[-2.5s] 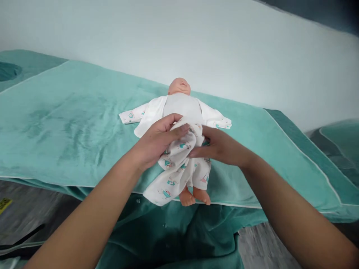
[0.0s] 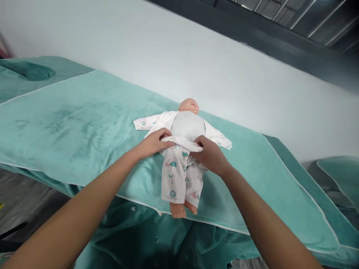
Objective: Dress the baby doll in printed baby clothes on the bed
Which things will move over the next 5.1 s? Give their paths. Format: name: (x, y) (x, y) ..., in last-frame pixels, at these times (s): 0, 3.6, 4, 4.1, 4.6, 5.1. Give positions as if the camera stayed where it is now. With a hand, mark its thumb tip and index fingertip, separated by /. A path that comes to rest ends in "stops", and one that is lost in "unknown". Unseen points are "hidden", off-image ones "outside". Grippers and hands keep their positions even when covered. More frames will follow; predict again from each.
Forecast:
printed white baby pants: (181, 170) (184, 166) (184, 167) (184, 167) (183, 158) (182, 160)
right hand: (192, 151)/(199, 149) (204, 128)/(203, 130) (203, 132)/(204, 133) (203, 134)/(204, 136) (198, 122)/(201, 123) (198, 120)/(199, 124)

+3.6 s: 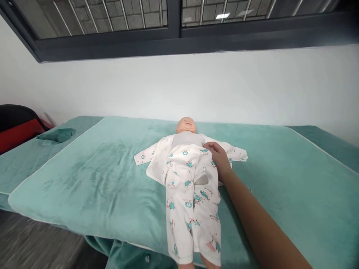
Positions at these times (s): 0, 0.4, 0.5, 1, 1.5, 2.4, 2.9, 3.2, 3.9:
printed white baby pants: (192, 198) (192, 200) (192, 200) (188, 188) (189, 189) (190, 194) (190, 199) (190, 200) (191, 203)
right hand: (204, 147)/(205, 149) (204, 153)/(206, 153) (204, 156)/(207, 156) (197, 141)/(201, 142) (196, 140)/(199, 142) (205, 157)/(204, 153) (205, 160)/(207, 157) (207, 156)/(211, 157) (209, 172)/(203, 165)

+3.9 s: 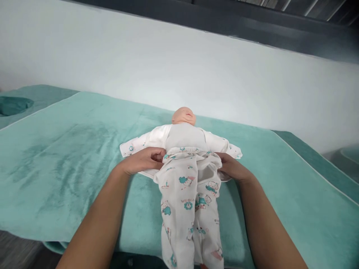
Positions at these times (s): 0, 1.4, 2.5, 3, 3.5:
printed white baby pants: (190, 203) (188, 195) (185, 191) stops
left hand: (166, 166)/(163, 165) (167, 143)/(170, 141) (163, 139)/(156, 145) (162, 138)/(165, 137) (160, 140)/(165, 134)
right hand: (209, 169)/(202, 161) (208, 148)/(207, 147) (186, 124)/(193, 131) (193, 131)/(194, 134) (192, 127)/(195, 130)

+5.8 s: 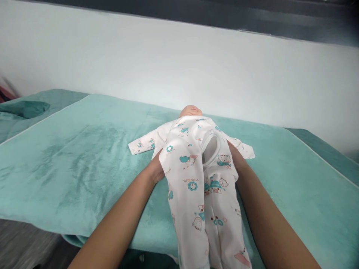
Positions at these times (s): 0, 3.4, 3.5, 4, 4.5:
printed white baby pants: (202, 191) hidden hidden hidden (195, 186)

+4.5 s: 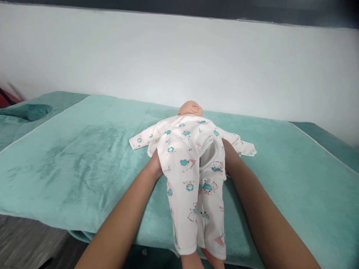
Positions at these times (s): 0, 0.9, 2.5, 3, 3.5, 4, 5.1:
printed white baby pants: (195, 183) (195, 177) (219, 172) (210, 182) (205, 205) stops
printed white baby shirt: (190, 134) (190, 134) (190, 134) (190, 134) (190, 134) (193, 145) (198, 154)
baby doll: (192, 142) (193, 146) (206, 147) (200, 150) (198, 154) stops
left hand: (176, 143)/(179, 143) (167, 176)/(172, 170) (226, 191)/(214, 172) (206, 200)/(201, 184) (165, 189)/(163, 176) (156, 163)/(154, 166) (186, 179)/(194, 175)
right hand: (207, 145)/(203, 144) (224, 178)/(214, 174) unknown

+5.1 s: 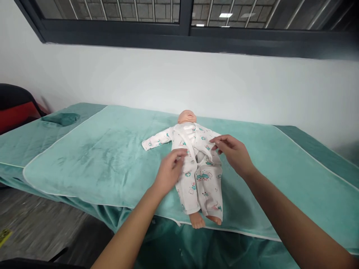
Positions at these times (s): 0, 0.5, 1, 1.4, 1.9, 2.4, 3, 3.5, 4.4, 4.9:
printed white baby shirt: (192, 146) (191, 144) (192, 140) (193, 141) (191, 141) (191, 141) (191, 141) (191, 141) (188, 136) (187, 138)
left hand: (182, 157)/(188, 155) (184, 142)/(193, 137) (194, 132)/(194, 128) (188, 119)/(189, 123) (187, 119)/(188, 119) (189, 118)/(188, 119) (186, 123)/(184, 118) (186, 122)/(183, 119) (188, 126)/(188, 129) (189, 123)/(188, 124)
right hand: (216, 141)/(213, 142) (190, 125)/(196, 128) (197, 118)/(201, 121) (197, 121)/(197, 124) (190, 120)/(189, 122) (187, 125)/(187, 123) (188, 123)/(189, 124) (189, 124)/(190, 125) (189, 128)/(193, 131) (191, 125)/(191, 126)

